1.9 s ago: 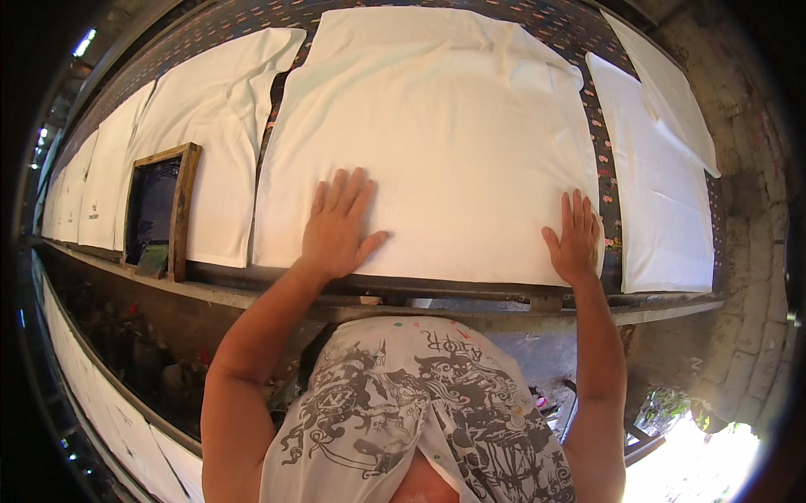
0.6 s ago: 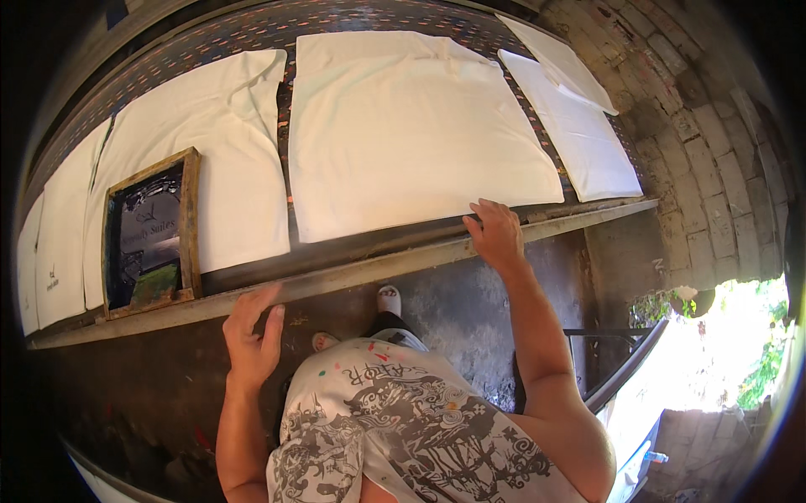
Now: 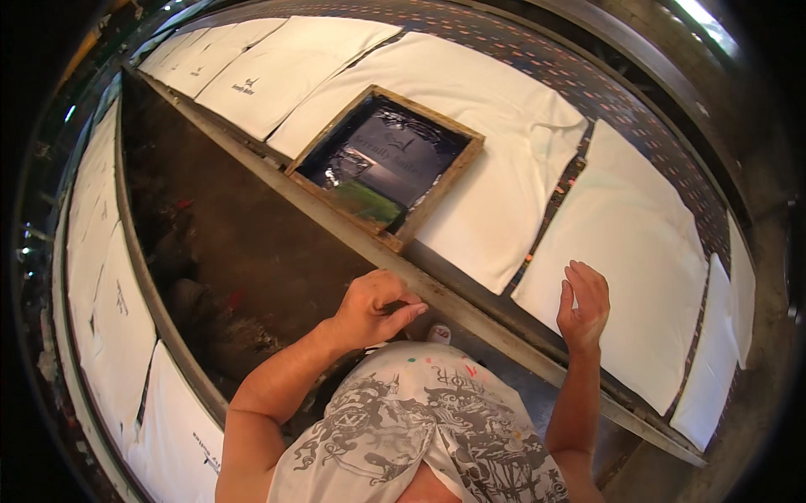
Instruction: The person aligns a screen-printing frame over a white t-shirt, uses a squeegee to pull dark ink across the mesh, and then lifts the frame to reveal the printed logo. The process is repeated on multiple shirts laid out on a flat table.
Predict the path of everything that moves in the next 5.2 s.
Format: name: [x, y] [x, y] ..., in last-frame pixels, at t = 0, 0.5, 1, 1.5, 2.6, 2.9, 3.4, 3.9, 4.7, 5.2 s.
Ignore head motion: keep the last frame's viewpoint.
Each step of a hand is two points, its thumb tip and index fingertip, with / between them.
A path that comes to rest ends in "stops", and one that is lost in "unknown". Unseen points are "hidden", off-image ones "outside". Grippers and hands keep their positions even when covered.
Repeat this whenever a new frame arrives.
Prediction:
green and wood squeegee: [364, 204] [364, 204] [363, 189] [380, 128] [343, 151] [410, 111] [359, 157] [383, 96] [383, 126] [352, 154]
left hand: [420, 308]/[417, 303] [337, 173]/[340, 162] [352, 126]/[360, 123] [351, 132]/[362, 122] stops
right hand: [569, 282]/[568, 270] [404, 247]/[400, 229] [381, 227]/[375, 203] [412, 152]/[401, 135] [379, 191]/[367, 173] [449, 145]/[436, 129] [389, 214]/[380, 190] [429, 132]/[417, 118] [434, 187]/[413, 174] [383, 227]/[378, 204]

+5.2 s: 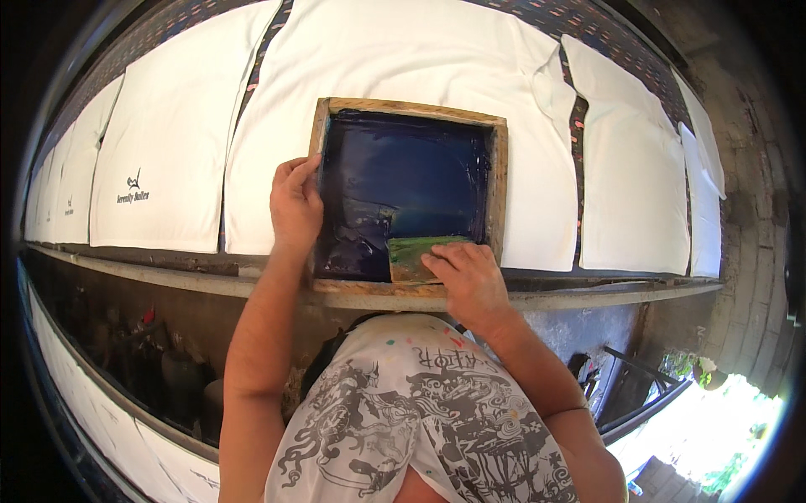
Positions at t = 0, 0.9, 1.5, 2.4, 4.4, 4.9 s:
wooden screen-printing frame: [405, 196] [405, 182] [310, 276] [461, 388] [640, 233] [637, 232]
green and wood squeegee: [428, 259] [655, 278] stops
left hand: [309, 176]/[318, 156] [312, 216]/[319, 191] [253, 404]/[234, 397] [427, 457]/[415, 462] [615, 251]/[624, 241] [609, 246]/[617, 238]
right hand: [448, 275]/[428, 255] [493, 249]/[510, 217] [451, 288]/[421, 239] [554, 358]/[534, 331] [668, 271]/[666, 260] [662, 265]/[660, 255]

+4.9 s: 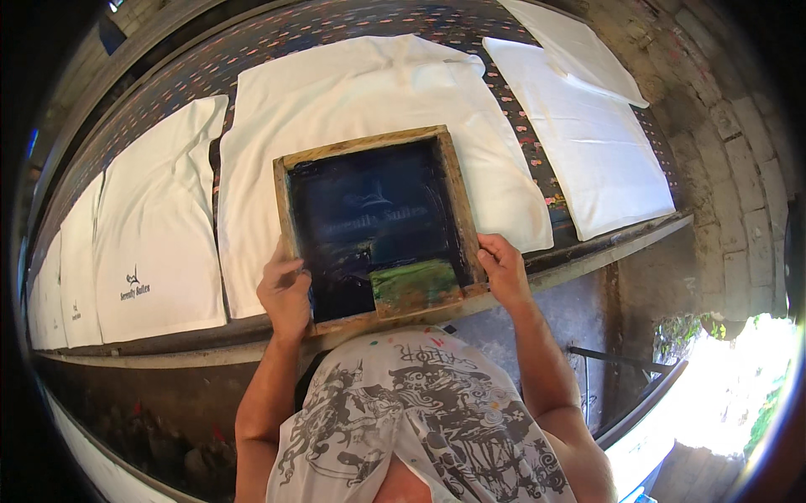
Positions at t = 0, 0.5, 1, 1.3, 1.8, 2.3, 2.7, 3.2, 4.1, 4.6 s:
green and wood squeegee: [416, 288] [416, 288] [416, 288] [414, 286] [418, 284] [410, 270] [360, 225] [359, 210] [355, 217] [411, 247]
left hand: [304, 274]/[299, 263] [308, 273]/[305, 265] [308, 275]/[306, 265] [298, 267]/[286, 234] [290, 250]/[286, 200] [293, 252]/[290, 205] [297, 254]/[292, 207] [300, 246]/[290, 196] [288, 249]/[291, 210] [290, 256]/[286, 209]
right hand: [480, 252]/[474, 238] [481, 251]/[476, 235] [469, 263]/[467, 241] [443, 302]/[425, 285] [453, 284]/[425, 275] [434, 270]/[409, 265] [386, 233]/[354, 218] [392, 210]/[359, 201] [371, 207]/[350, 217] [432, 254]/[408, 245]

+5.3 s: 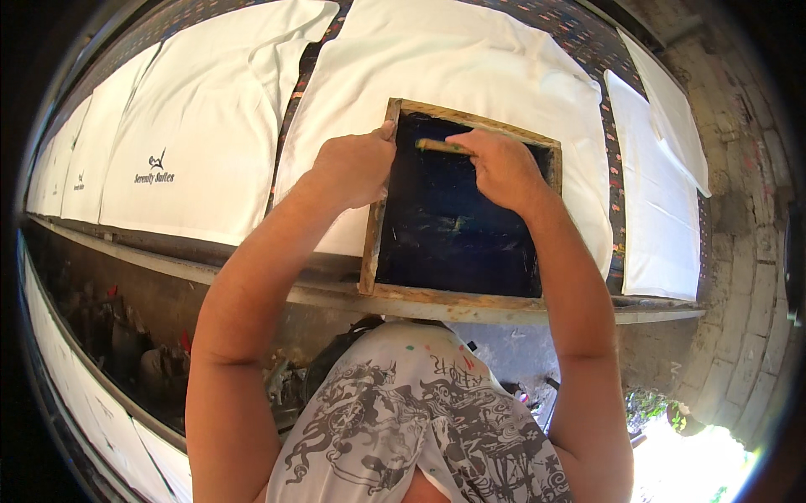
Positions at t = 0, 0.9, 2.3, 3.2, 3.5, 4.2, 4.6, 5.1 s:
green and wood squeegee: [448, 147] [503, 149] [446, 166] [467, 179] [455, 249] [450, 238] [454, 186] [437, 181]
left hand: [367, 189]/[382, 147] [366, 192]/[378, 148] [374, 192]/[388, 170] stops
right hand: [473, 157]/[450, 142] [528, 158]/[507, 140] [474, 181]/[448, 160] [492, 194]/[469, 171] [479, 263]/[455, 242] [465, 260]/[442, 234] [482, 194]/[463, 180] [472, 178]/[442, 173]

